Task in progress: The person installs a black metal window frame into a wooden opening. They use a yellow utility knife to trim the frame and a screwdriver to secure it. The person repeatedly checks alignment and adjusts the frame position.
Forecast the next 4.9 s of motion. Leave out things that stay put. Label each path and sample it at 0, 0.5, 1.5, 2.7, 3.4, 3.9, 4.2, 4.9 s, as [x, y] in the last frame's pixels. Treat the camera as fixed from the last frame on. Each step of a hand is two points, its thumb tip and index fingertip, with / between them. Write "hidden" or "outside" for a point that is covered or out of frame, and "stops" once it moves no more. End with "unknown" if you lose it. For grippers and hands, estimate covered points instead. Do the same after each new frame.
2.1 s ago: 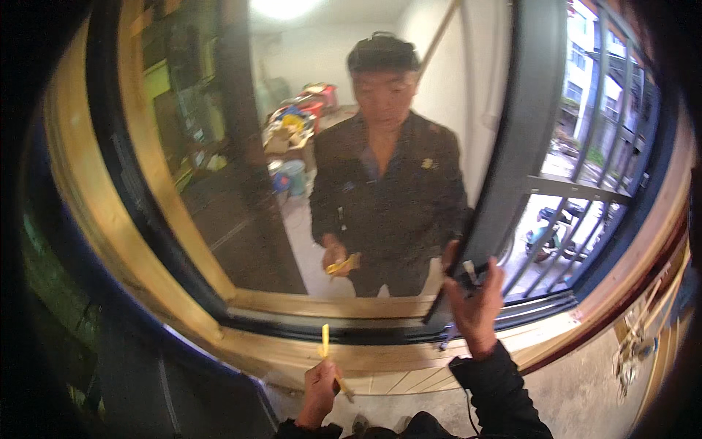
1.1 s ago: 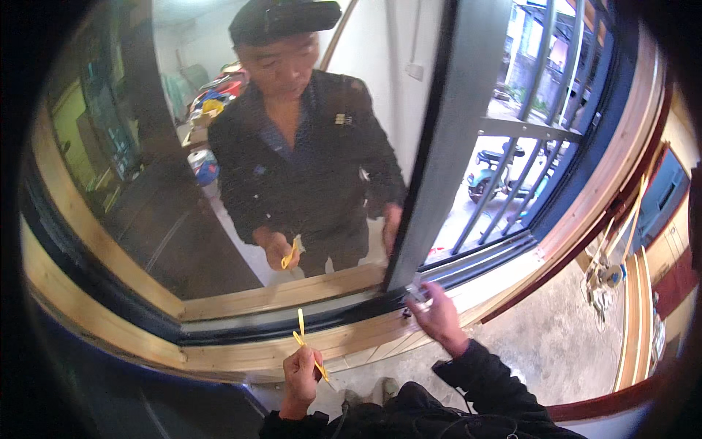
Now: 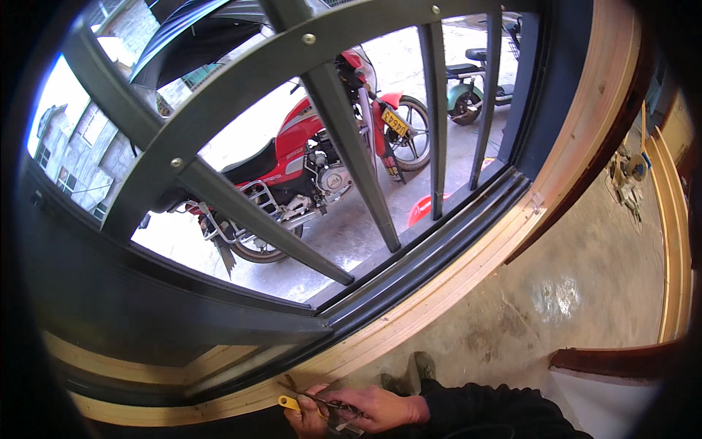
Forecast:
yellow-handled flat paintbrush: [296, 405] [298, 405] [290, 399] [329, 394] [347, 390] [354, 374] [349, 369] [343, 377]
thin yellow stick brush: [292, 384] [297, 382] [294, 377] [335, 370] [345, 365] [354, 347] [351, 341] [337, 357]
dark flat chisel: [335, 408] [311, 401] [300, 399] [343, 385] [357, 378] [361, 362] [357, 361] [354, 375]
dark-handled screwdriver: [341, 408] [318, 299] [271, 270] [273, 309] [309, 305] [349, 273] [337, 356] [205, 286]
dark-framed sliding glass window sash: hidden hidden hidden [73, 313] [56, 308] [46, 241] [38, 223] [60, 146]
left hand: [305, 393]/[316, 397] [304, 393]/[321, 405] [296, 389]/[310, 395] [340, 380]/[357, 386] [355, 374]/[374, 381] [361, 358]/[379, 365] [360, 355]/[375, 364] [343, 366]/[360, 376]
right hand: [339, 415]/[327, 405] [297, 313]/[291, 283] [248, 274]/[266, 295] [274, 313]/[262, 303] [313, 305]/[288, 289] [331, 284]/[323, 264] [287, 284]/[238, 253] [233, 211]/[192, 172]

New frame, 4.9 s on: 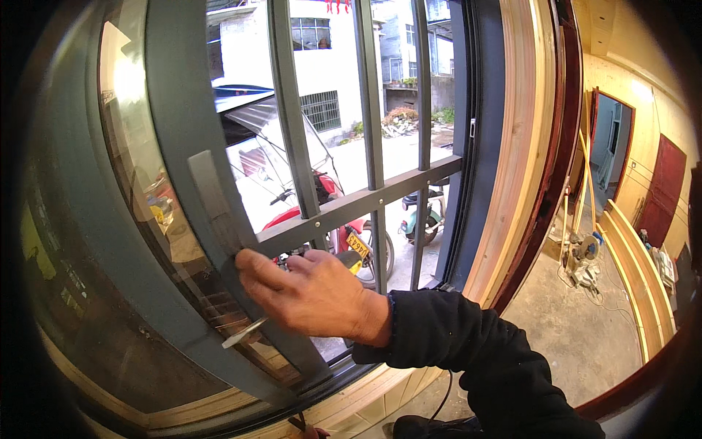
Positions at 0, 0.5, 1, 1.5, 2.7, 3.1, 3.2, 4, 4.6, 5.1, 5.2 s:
yellow-handled flat paintbrush: [308, 436] [304, 438] [304, 438] [301, 437] [332, 425] outside outside outside hidden hidden hidden
thin yellow stick brush: [303, 421] [309, 419] [310, 420] [309, 420] [342, 405] [272, 424] [259, 431] outside hidden hidden hidden
dark flat chisel: [320, 431] [319, 436] [320, 436] [318, 435] [344, 421] [286, 438] outside outside outside [272, 426] [280, 409]
dark-handled screwdriver: [248, 331] [360, 266] [405, 216] [451, 180] hidden hidden hidden outside [250, 434] [279, 430] [285, 407]
dark-framed sliding glass window sash: [82, 252] [82, 252] [82, 252] [82, 252] [82, 252] [82, 252] [82, 252] [82, 252] [67, 307] [95, 289] [89, 300]
dark-framed sliding glass window sash: [132, 198] [217, 234] [242, 248] [267, 246] [291, 225] [265, 234] stops
left hand: [308, 428]/[323, 438] [314, 429]/outside [314, 429]/[321, 436] [312, 431]/[322, 437] [342, 418]/[355, 425] [281, 437]/outside outside outside unknown
right hand: [271, 297]/[252, 273] [341, 246]/[349, 214] [394, 215]/[406, 179] [439, 188]/[449, 162] [469, 170]/[472, 151] [426, 225]/[430, 203] [390, 266]/[387, 248] outside [231, 431]/outside [249, 425]/[264, 413] [254, 411]/[270, 387]

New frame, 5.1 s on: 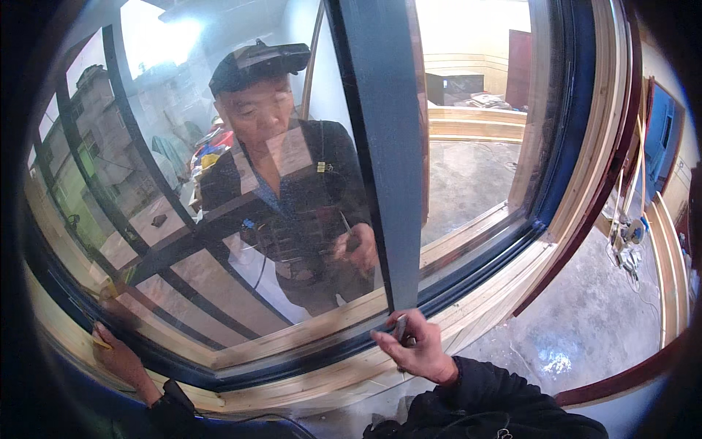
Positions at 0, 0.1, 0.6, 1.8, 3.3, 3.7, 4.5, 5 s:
yellow-handled flat paintbrush: [102, 342] [102, 342] [109, 347] [302, 365] [341, 327] [367, 320] [352, 395] [323, 407]
thin yellow stick brush: hidden hidden hidden hidden [349, 301] [355, 324] [369, 379] [335, 387]
dark flat chisel: [400, 335] [416, 310] [446, 267] [527, 240] [497, 269] [499, 276] [397, 375] [344, 396]
dark-handled screwdriver: [408, 338] [422, 307] [452, 260] hidden [504, 251] [481, 279] [401, 357] [348, 383]
dark-framed sliding glass window sash: [208, 170] [212, 169] [231, 190] [373, 159] [432, 148] [450, 149] [446, 184] [446, 184]
left hand: [98, 325]/[96, 324] [98, 325]/[96, 324] [105, 325]/[101, 318] [306, 341]/[268, 324] [354, 314]/[335, 299] [383, 307]/[361, 290] [367, 389]/[374, 375] [334, 401]/[344, 413]
right hand: [374, 337]/[391, 321] [384, 317]/[409, 286] [423, 261]/[456, 236] [525, 201]/[539, 195] [490, 245]/[506, 230] [493, 246]/[505, 230] [380, 362]/[381, 368] [325, 382]/[324, 392]

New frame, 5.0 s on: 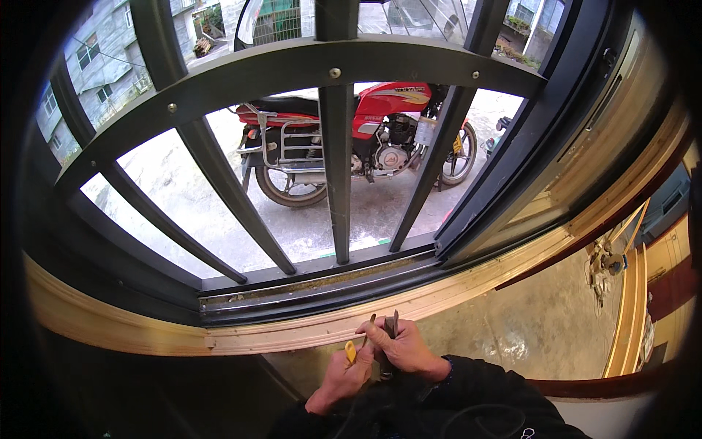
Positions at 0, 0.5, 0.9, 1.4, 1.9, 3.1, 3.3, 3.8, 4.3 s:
yellow-handled flat paintbrush: [351, 353] [324, 354] [345, 342] [377, 325] [408, 265] [327, 302] [332, 304] [329, 293] [281, 308]
thin yellow stick brush: [369, 330] [389, 320] [377, 343] [409, 323] [426, 323] [400, 330] [398, 332] [395, 335] [388, 341]
dark flat chisel: [387, 342] [404, 335] [383, 353] [418, 336] [434, 337] [417, 344] [414, 346] [413, 346] [405, 352]
dark-handled screwdriver: [395, 327] [423, 308] [395, 335] [425, 328] [440, 328] [421, 334] [419, 334] [417, 335] [409, 340]
left hand: [368, 347]/[374, 362] [329, 331]/[355, 347] [348, 324]/[363, 329] [377, 318]/[377, 321] [405, 269]/[407, 264] [324, 310]/[322, 308] [325, 314]/[325, 311] [327, 297]/[326, 291] [280, 310]/[279, 306]
right hand: [368, 325]/[361, 336] [389, 309]/[385, 324] [374, 339]/[372, 352] [408, 324]/[403, 333] [425, 324]/[422, 339] [403, 335]/[401, 346] [398, 339]/[398, 349] [398, 341]/[400, 352] [391, 348]/[394, 357]

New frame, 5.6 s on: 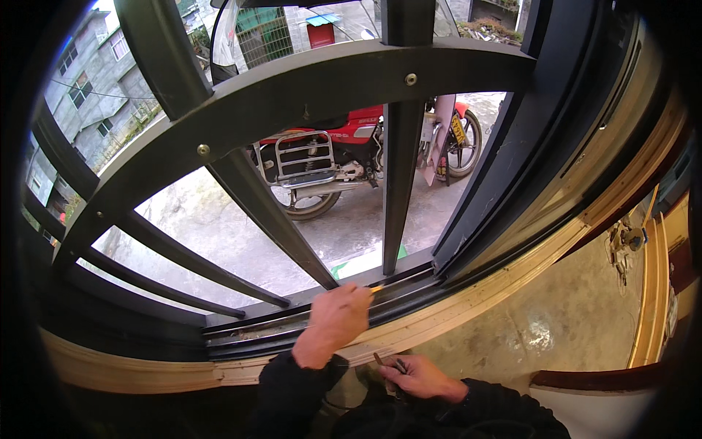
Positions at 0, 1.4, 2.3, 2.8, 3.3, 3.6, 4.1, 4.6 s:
yellow-handled flat paintbrush: [371, 292] [255, 326] [253, 333] [264, 345] [259, 353] [269, 373] [306, 410] [314, 412]
thin yellow stick brush: [380, 363] [358, 370] [326, 375] [330, 373] [340, 368] hidden hidden hidden
dark flat chisel: [395, 375] [374, 380] [343, 386] [349, 380] [360, 374] hidden hidden hidden
dark-handled screwdriver: [401, 367] [379, 368] [348, 374] [352, 369] [360, 361] hidden hidden hidden
left hand: [366, 301]/[365, 299] [254, 329]/[252, 326] [253, 342]/[251, 336] [258, 352]/[256, 348] [262, 362]/[258, 357] [272, 382]/[266, 377] [303, 420]/[300, 416] [355, 411]/[352, 409]
right hand: [380, 370]/[384, 379] [357, 376]/[364, 385] [327, 381]/[336, 389] [333, 379]/[343, 387] [343, 375]/[353, 383] [351, 384]/[360, 391] [368, 395]/[378, 395] [387, 393]/[391, 391]

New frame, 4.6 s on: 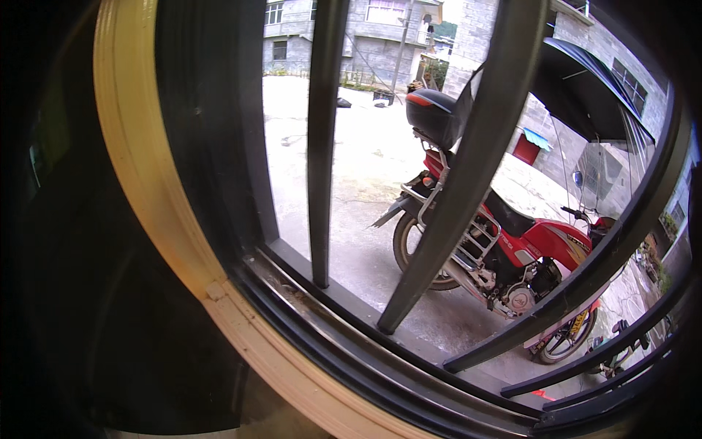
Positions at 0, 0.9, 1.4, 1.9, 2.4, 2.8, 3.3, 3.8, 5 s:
yellow-handled flat paintbrush: outside outside [287, 409] [265, 395] [261, 420] [272, 438] [200, 370] [217, 382] [229, 376]
thin yellow stick brush: hidden [289, 431] [283, 384] [258, 356] [277, 391] [319, 428] [333, 359] [345, 325] [334, 321]
dark flat chisel: hidden outside [312, 434] [293, 387] [296, 420] outside [233, 364] [252, 382] [263, 379]
dark-handled screwdriver: hidden outside [329, 399] [341, 379] [333, 388] [337, 404] [429, 389] [415, 355] [393, 341]
left hand: outside outside [299, 413]/[296, 402] [278, 396]/[279, 392] [277, 427]/[279, 415] outside/[285, 436] [223, 378]/[226, 375] [238, 390]/[241, 390] [247, 384]/[250, 385]
right hand: outside [288, 438]/outside [294, 391]/[288, 405] [311, 374]/[317, 363] [293, 385]/[304, 376] [315, 421]/[324, 417] [388, 363]/[385, 373] [394, 349]/[402, 362] [369, 347]/[368, 338]

